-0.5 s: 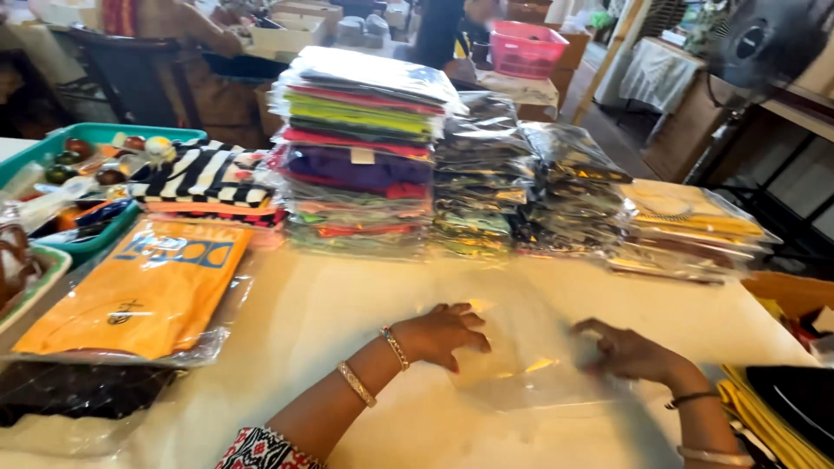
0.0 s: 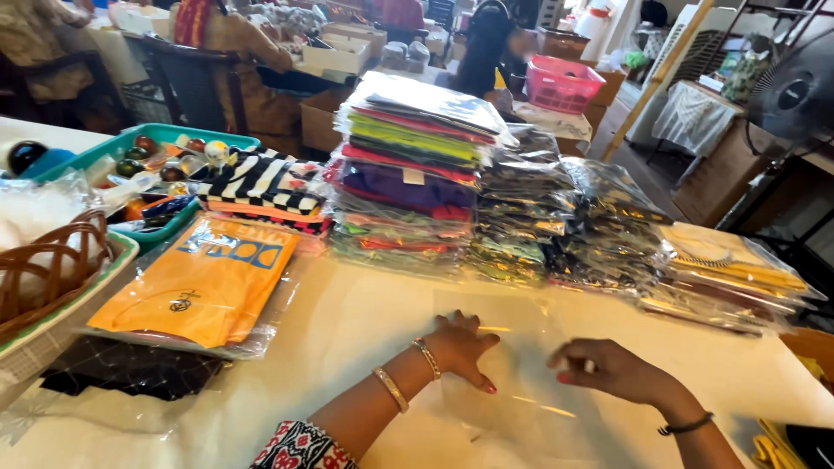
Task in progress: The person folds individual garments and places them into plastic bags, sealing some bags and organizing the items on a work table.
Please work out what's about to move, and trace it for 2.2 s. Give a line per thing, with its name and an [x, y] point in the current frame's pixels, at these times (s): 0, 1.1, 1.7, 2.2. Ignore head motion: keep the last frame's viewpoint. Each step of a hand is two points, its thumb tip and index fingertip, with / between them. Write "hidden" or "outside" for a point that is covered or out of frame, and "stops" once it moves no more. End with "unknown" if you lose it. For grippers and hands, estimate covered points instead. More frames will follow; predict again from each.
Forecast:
left hand: [488, 394]/[495, 340] [302, 204]/[298, 199] [296, 188]/[289, 190] [316, 206]/[297, 190]
right hand: [562, 385]/[561, 381] [503, 395]/[491, 348] [503, 401]/[492, 355] [506, 401]/[495, 354]

